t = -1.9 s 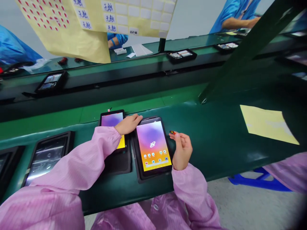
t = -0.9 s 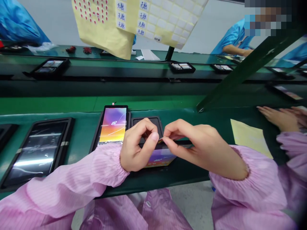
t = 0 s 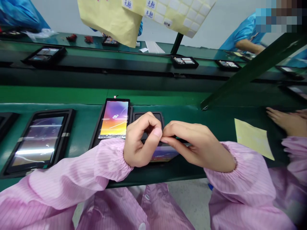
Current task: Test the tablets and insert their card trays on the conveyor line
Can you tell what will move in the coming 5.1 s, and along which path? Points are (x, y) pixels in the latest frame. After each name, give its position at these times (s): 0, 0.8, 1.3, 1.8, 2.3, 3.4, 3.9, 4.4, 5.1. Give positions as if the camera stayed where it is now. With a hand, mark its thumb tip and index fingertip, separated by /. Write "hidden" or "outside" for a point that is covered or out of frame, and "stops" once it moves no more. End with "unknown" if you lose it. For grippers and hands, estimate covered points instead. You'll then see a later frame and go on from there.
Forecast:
black tablet with colorful screen: (162, 153) (148, 117) stops
left hand: (159, 128)/(159, 136) (132, 87)/(140, 93) (117, 98)/(116, 86) (104, 116)/(104, 105) (100, 115)/(99, 108) (102, 121)/(100, 112) stops

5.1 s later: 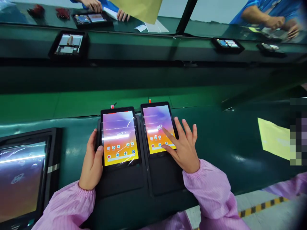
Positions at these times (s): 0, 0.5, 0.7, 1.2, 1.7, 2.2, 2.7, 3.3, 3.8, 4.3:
black tablet with colorful screen: (159, 129) (159, 129) (159, 129) (159, 129) (160, 130) (159, 130) (160, 129) (164, 137) (161, 104) hidden
black foam tray: (166, 160) (166, 160) (166, 160) (166, 160) (166, 160) (166, 160) (166, 157) (167, 160) (165, 119) hidden
left hand: (101, 146)/(95, 131) (102, 147)/(95, 131) (104, 152)/(90, 134) (158, 164)/(147, 145) (155, 156)/(146, 141) (154, 157)/(146, 143) (179, 207)/(172, 187) (169, 191)/(171, 184) (172, 141)/(171, 139) unknown
right hand: (161, 144)/(162, 127) (154, 149)/(160, 128) (153, 152)/(154, 133) (160, 109)/(157, 106) (148, 100)/(151, 103) (148, 99)/(151, 102) (199, 112)/(203, 111) (148, 110)/(147, 113) (182, 88)/(174, 87) (192, 90)/(181, 89)

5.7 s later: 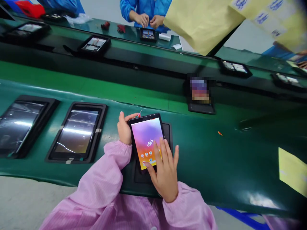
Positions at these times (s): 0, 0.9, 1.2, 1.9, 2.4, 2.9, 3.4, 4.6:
black tablet with colorful screen: (149, 142) (157, 144) (163, 152) (162, 159) (162, 157) (153, 134) (152, 129) (154, 148)
small red and white test card: (140, 114) (152, 116) (164, 135) (162, 157) (161, 150) (162, 169) (191, 142) (185, 171)
left hand: (121, 112)/(137, 115) (150, 118)/(152, 121) (160, 139)/(166, 139) (161, 169)/(158, 165) (157, 157)/(157, 151) (140, 110)/(154, 115) (139, 106)/(149, 110) (156, 183)/(139, 150)
right hand: (145, 162)/(153, 143) (174, 129)/(170, 118) (167, 143)/(166, 141) (177, 173)/(170, 175) (175, 165)/(171, 163) (167, 167)/(162, 166) (199, 144)/(196, 145) (191, 168)/(188, 173)

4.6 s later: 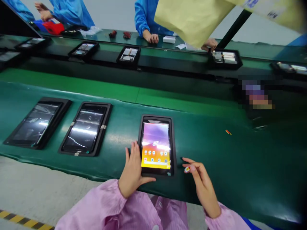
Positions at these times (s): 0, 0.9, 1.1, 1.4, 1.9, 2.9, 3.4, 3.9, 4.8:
black tablet with colorful screen: (156, 146) (223, 90) stops
black tablet with glossy film: (86, 128) (91, 126) (94, 129) (147, 146) (161, 151) (168, 146) (174, 142) (167, 150) (163, 145)
black foam tray: (156, 148) (223, 93) stops
black foam tray with tape: (87, 130) (94, 128) (96, 131) (147, 148) (162, 153) (161, 150) stops
small red and white test card: (187, 169) (172, 153) (169, 149) (161, 144) (174, 144) (191, 156) (223, 157) (172, 135) (171, 122)
left hand: (156, 179)/(138, 145) (90, 105)/(83, 110) (85, 128)/(77, 124) (143, 147)/(133, 136) (161, 146)/(152, 123) (161, 148)/(162, 115) (185, 132)/(182, 125) (166, 126)/(166, 128) (162, 117)/(167, 119)

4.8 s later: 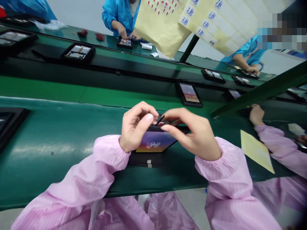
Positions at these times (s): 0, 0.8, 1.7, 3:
black tablet with glossy film: (154, 141) (149, 128) stops
small red and white test card: (160, 119) (145, 101) (143, 100) (143, 100)
left hand: (152, 115)/(156, 117) (135, 106)/(147, 111) (131, 106)/(145, 112) (131, 106)/(147, 111)
right hand: (166, 125)/(165, 119) (157, 163)/(165, 137) (165, 127)/(162, 117) (164, 127)/(162, 117)

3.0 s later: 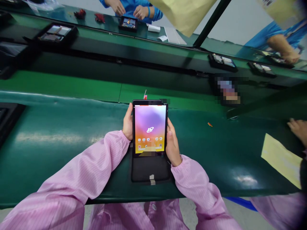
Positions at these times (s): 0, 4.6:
black tablet with glossy film: (150, 128) (152, 134)
left hand: (131, 103)/(150, 109) outside

